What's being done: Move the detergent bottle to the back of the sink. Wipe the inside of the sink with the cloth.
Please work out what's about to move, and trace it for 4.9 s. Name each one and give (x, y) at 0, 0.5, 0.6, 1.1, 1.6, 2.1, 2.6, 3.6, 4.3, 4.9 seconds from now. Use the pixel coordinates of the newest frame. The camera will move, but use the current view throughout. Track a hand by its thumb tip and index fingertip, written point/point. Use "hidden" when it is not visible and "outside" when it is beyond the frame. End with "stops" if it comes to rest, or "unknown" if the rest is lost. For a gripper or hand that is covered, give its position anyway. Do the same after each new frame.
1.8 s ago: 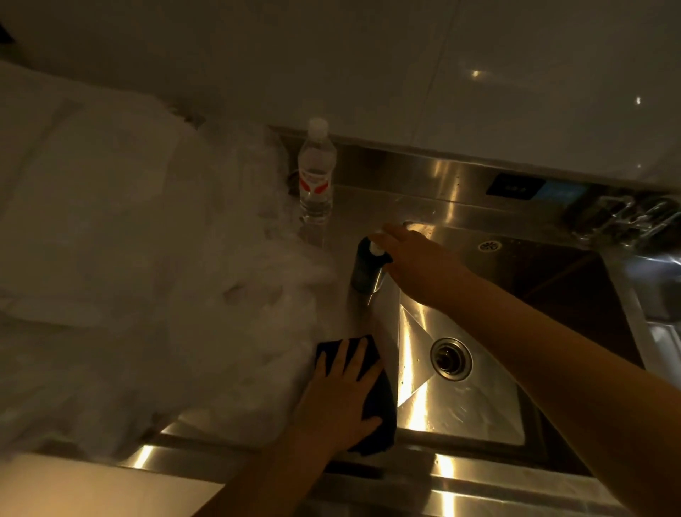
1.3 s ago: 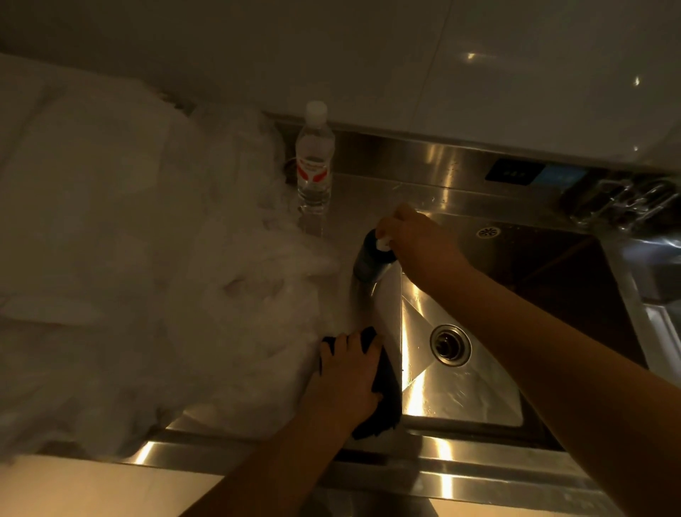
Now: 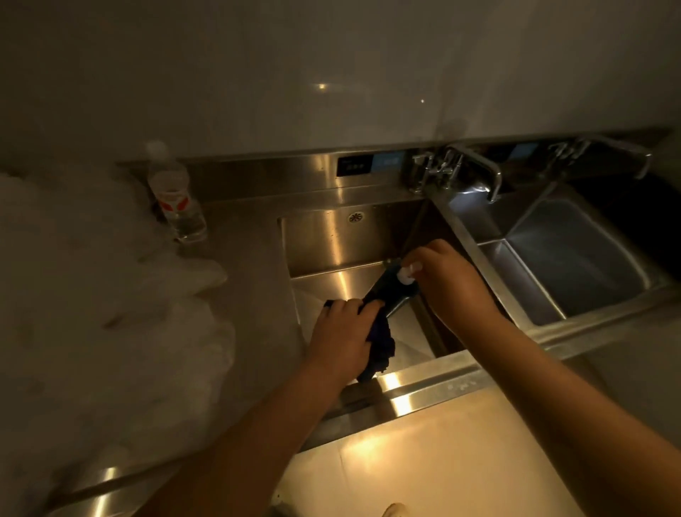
blue detergent pump bottle: (390, 289) (603, 309) (633, 313) (647, 256) (619, 207) (559, 164) (533, 160) (520, 159) stops
blue cloth: (372, 341) (567, 341) (592, 341) (620, 283) (609, 222) (584, 184) (564, 172) (556, 163) (556, 177) (526, 261)
left hand: (375, 332)/(384, 294) (566, 335)/(583, 297) (592, 334)/(610, 300) (615, 273)/(633, 244) (608, 219)/(604, 185) (587, 175)/(568, 170) (564, 164)/(549, 154) (557, 155)/(542, 147) (559, 169)/(544, 162) (531, 252)/(521, 242)
right hand: (409, 284)/(403, 266) (638, 295)/(628, 278) (663, 302)/(659, 282) outside/(674, 234) (645, 188)/(637, 180) (587, 148)/(578, 143) (558, 139)/(550, 138) (544, 139)/(535, 138) (571, 135)/(567, 132) (518, 240)/(521, 249)

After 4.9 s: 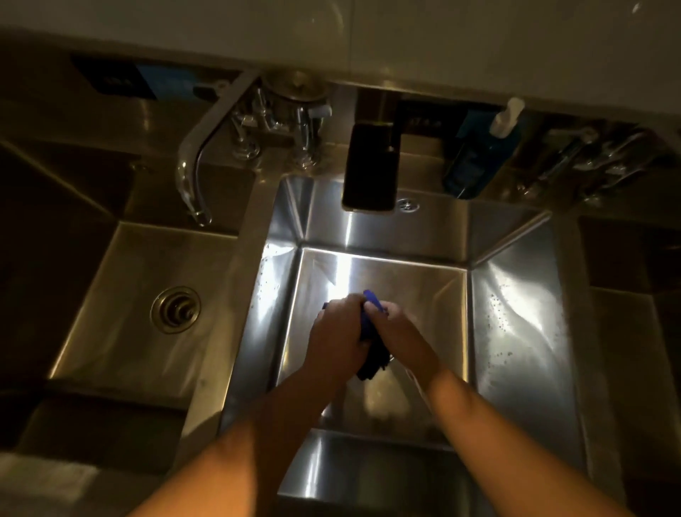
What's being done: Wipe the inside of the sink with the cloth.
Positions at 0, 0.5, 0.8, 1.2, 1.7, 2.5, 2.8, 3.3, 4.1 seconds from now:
blue cloth: (370, 339) (331, 336) (323, 337) (320, 326) (322, 321) (323, 279) (324, 263) (325, 262) (319, 318)
left hand: (369, 332)/(367, 307) (328, 337)/(322, 304) (326, 341)/(313, 308) (323, 338)/(314, 315) (324, 337)/(312, 309) (326, 288)/(310, 267) (327, 273)/(311, 252) (328, 272)/(313, 250) (321, 330)/(306, 302)
right hand: (363, 301)/(362, 318) (324, 322)/(325, 313) (319, 324)/(315, 313) (321, 340)/(321, 313) (327, 343)/(326, 317) (329, 297)/(322, 271) (328, 276)/(322, 255) (331, 277)/(322, 254) (329, 339)/(315, 306)

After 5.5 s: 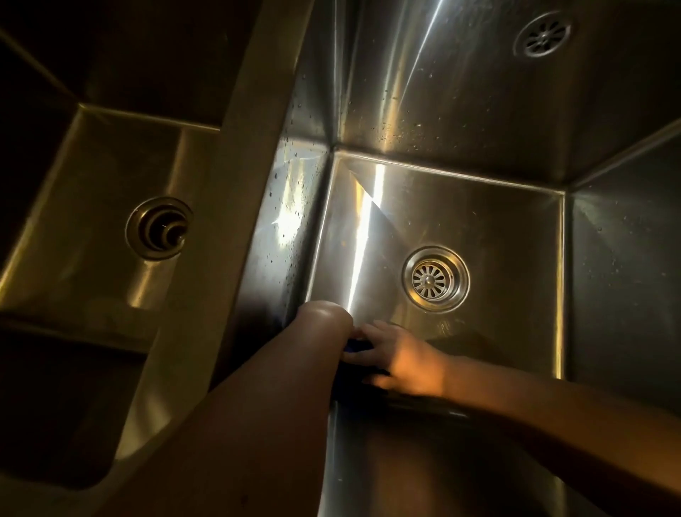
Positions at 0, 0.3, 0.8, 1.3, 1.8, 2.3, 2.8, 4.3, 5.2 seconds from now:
blue cloth: (356, 354) (353, 354) (359, 349) (366, 335) (394, 237) (405, 210) (409, 182) (407, 319) (418, 356)
left hand: (335, 353)/(335, 339) (338, 348)/(338, 337) (340, 327)/(340, 319) (345, 306)/(347, 305) (393, 260)/(384, 217) (399, 240)/(398, 191) (365, 230)/(348, 192) (378, 243)/(351, 197) (388, 257)/(379, 217)
right hand: (364, 377)/(340, 352) (354, 365)/(341, 348) (380, 396)/(351, 349) (379, 362)/(355, 331) (405, 245)/(391, 218) (412, 225)/(413, 188) (406, 194)/(407, 147) (416, 356)/(398, 323) (422, 402)/(400, 353)

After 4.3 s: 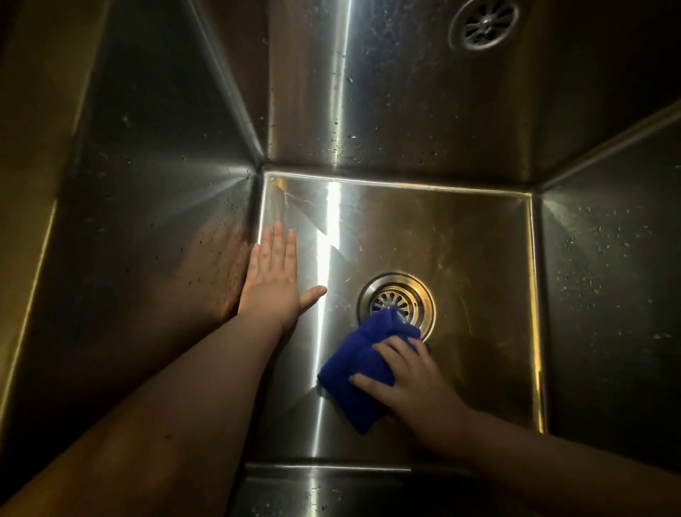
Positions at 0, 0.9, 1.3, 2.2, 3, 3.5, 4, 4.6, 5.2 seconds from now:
blue cloth: (367, 366) (382, 409) (437, 318) (445, 301) (381, 239) (482, 213) (449, 247) (486, 234) (443, 340)
left hand: (326, 279)/(286, 227) (339, 294)/(324, 247) (338, 295)/(324, 246) (338, 295)/(324, 247) (334, 301)/(321, 255) (333, 300)/(320, 256) (334, 298)/(321, 254) stops
right hand: (380, 410)/(356, 374) (390, 468)/(361, 408) (420, 338)/(428, 296) (431, 318)/(439, 278) (372, 256)/(376, 215) (473, 220)/(490, 181) (429, 256)/(457, 226) (471, 249)/(499, 218) (447, 382)/(445, 322)

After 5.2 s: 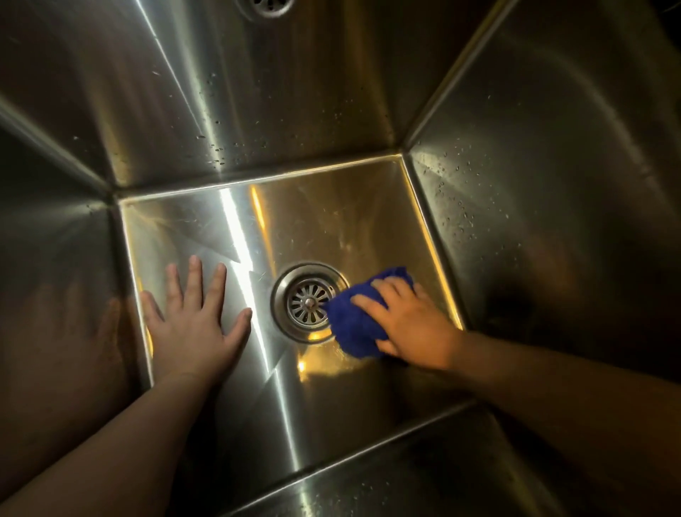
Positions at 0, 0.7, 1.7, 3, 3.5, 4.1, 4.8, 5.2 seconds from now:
blue cloth: (365, 312) (382, 234) (289, 444) (238, 167) (148, 213) (381, 167) (429, 329) (390, 229)
left hand: (243, 308)/(217, 264) (242, 308)/(213, 266) (242, 307)/(213, 264) (243, 310)/(216, 269) (232, 311)/(207, 289) (242, 308)/(215, 267) stops
right hand: (380, 350)/(362, 295) (392, 248)/(374, 207) (294, 467)/(252, 425) (223, 191)/(255, 163) (154, 236)/(115, 189) (396, 186)/(377, 144) (436, 355)/(426, 297) (410, 248)/(382, 207)

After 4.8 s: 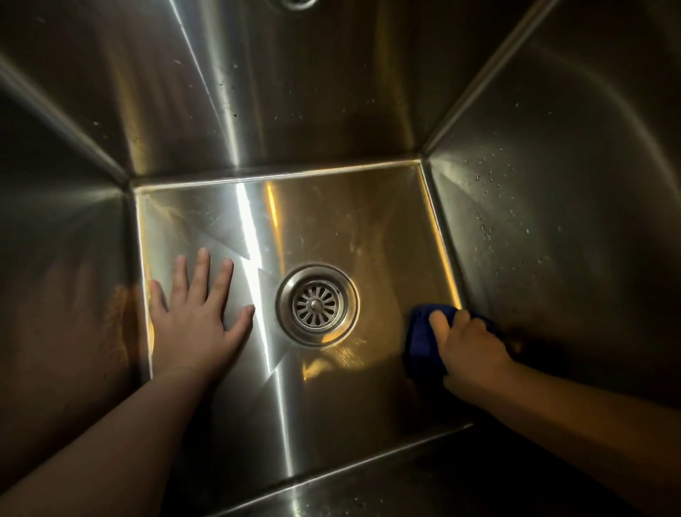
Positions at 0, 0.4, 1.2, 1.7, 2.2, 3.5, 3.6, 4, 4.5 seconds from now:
blue cloth: (436, 341) (403, 235) (266, 271) (349, 277) (306, 317) (307, 310) (307, 307) (306, 308) (318, 303)
right hand: (442, 369)/(435, 308) (422, 256)/(397, 213) (283, 300)/(259, 255) (358, 307)/(344, 264) (319, 340)/(298, 313) (315, 314)/(312, 294) (313, 317)/(309, 294) (323, 322)/(311, 315) (329, 310)/(310, 289)

